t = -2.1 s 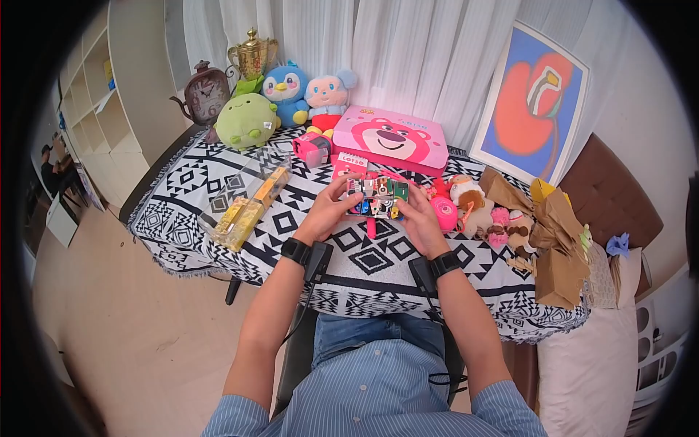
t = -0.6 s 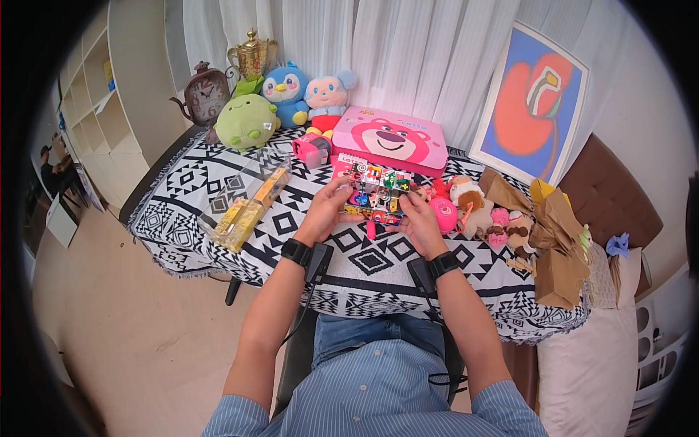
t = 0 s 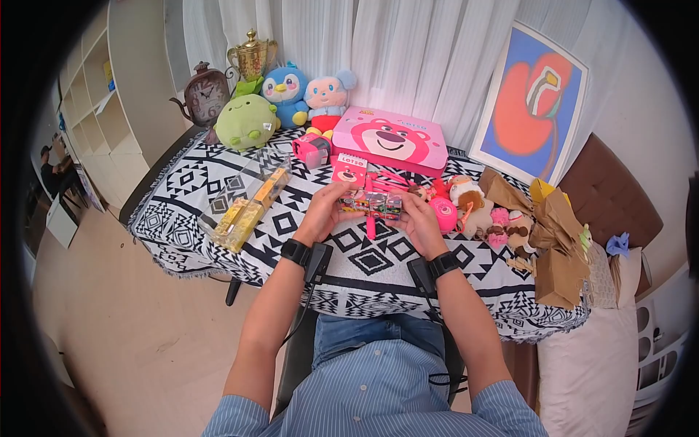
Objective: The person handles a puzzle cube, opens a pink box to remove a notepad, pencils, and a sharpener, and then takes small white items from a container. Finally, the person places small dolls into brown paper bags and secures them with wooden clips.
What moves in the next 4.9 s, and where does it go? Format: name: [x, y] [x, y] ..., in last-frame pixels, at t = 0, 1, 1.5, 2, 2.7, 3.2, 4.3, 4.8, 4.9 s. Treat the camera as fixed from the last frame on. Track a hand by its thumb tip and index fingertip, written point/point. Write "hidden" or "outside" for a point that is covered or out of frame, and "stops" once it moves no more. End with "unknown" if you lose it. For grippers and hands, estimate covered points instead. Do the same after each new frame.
left hand: [344, 181]/[358, 186] [365, 204]/[367, 179] [363, 200]/[367, 180] [366, 206]/[368, 189] [371, 214]/[376, 198] [373, 220]/[369, 204] [374, 221]/[371, 193] [365, 199]/[368, 199] [361, 193]/[369, 199]
right hand: [408, 195]/[393, 194] [402, 198]/[392, 187] [394, 205]/[389, 189] [392, 207]/[390, 196] [407, 195]/[400, 198] [398, 201]/[391, 205] stops

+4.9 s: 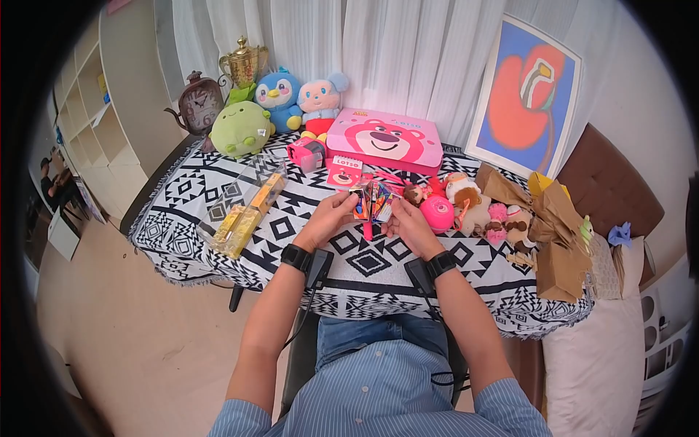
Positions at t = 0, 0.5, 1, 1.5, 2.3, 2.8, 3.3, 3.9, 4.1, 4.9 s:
left hand: [356, 195]/[364, 200] [345, 187]/[362, 197] [363, 206]/[365, 195] [363, 203]/[364, 193] [340, 184]/[359, 187] [357, 203]/[356, 184] stops
right hand: [393, 200]/[383, 208] [405, 192]/[382, 203] [387, 206]/[381, 200] [399, 196]/[383, 204] [405, 193]/[388, 199] [394, 199]/[382, 199] [390, 205]/[386, 197] [391, 203]/[390, 191] stops

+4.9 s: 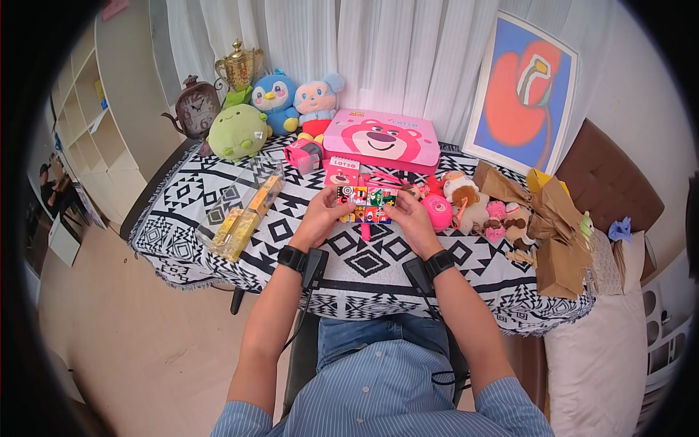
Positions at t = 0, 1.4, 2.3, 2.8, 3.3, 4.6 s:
colorful folding puzzle cube: [367, 203] [369, 222] [386, 256] [389, 255] [390, 257] [392, 251]
left hand: [352, 204]/[352, 186] [353, 198]/[356, 200] [376, 257]/[375, 245] [373, 272]/[373, 243] [365, 252]/[367, 242] [370, 264]/[367, 236]
right hand: [386, 207]/[386, 191] [395, 196]/[385, 204] [397, 252]/[401, 243] [393, 270]/[402, 243] [395, 267]/[404, 241] [403, 259]/[412, 235]

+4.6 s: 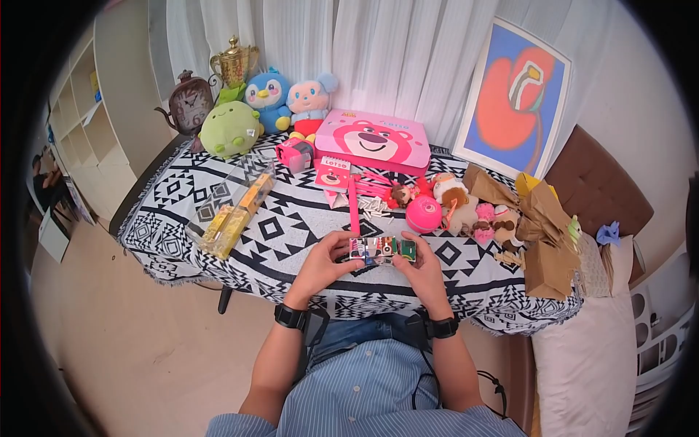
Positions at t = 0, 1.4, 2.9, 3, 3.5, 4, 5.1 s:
right hand: [393, 258]/[402, 235] [392, 259]/[401, 237] [391, 260]/[402, 246] [394, 257]/[404, 248] [409, 246]/[406, 263] [399, 252]/[405, 236] [389, 265]/[402, 236]

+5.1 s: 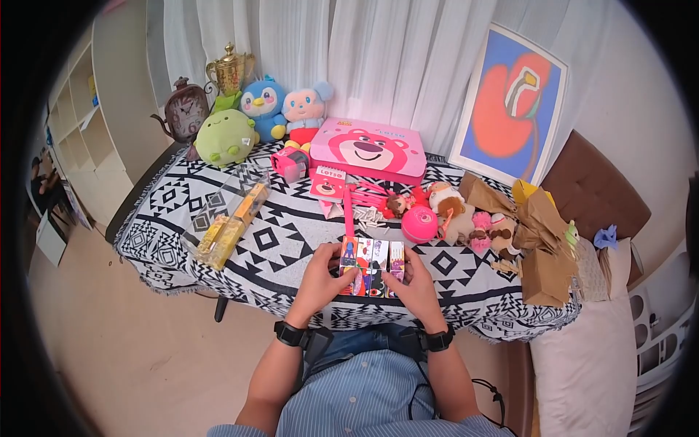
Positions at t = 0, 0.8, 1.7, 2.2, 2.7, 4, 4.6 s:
left hand: [356, 272]/[345, 247] [346, 267]/[339, 242] [342, 258]/[346, 250] [343, 257]/[344, 251] [358, 276]/[357, 257] [362, 279]/[354, 250] [347, 274]/[348, 243]
right hand: [385, 276]/[398, 247] [394, 269]/[404, 244] [400, 262]/[400, 252] [401, 261]/[399, 253] [401, 261]/[398, 253] [391, 276]/[394, 259] [393, 273]/[393, 250]

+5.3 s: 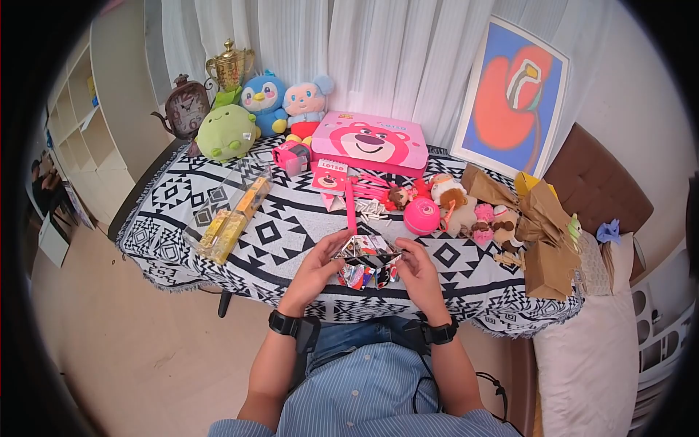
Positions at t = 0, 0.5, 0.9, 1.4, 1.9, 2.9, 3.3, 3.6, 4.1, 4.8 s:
left hand: [344, 265]/[351, 233] [348, 257]/[352, 239] [347, 254]/[352, 241] [348, 255]/[353, 241] [353, 262]/[355, 240] [356, 268]/[360, 248] [363, 281]/[366, 248] [368, 287]/[370, 243] [353, 259]/[341, 232] [365, 280]/[359, 243]
right hand: [398, 264]/[397, 243] [396, 260]/[397, 248] [399, 260]/[399, 247] [403, 259]/[400, 243] [399, 259]/[397, 241] [379, 282]/[388, 245] [376, 287]/[386, 246] [380, 285]/[386, 248] [398, 264]/[403, 240] [403, 267]/[406, 244]

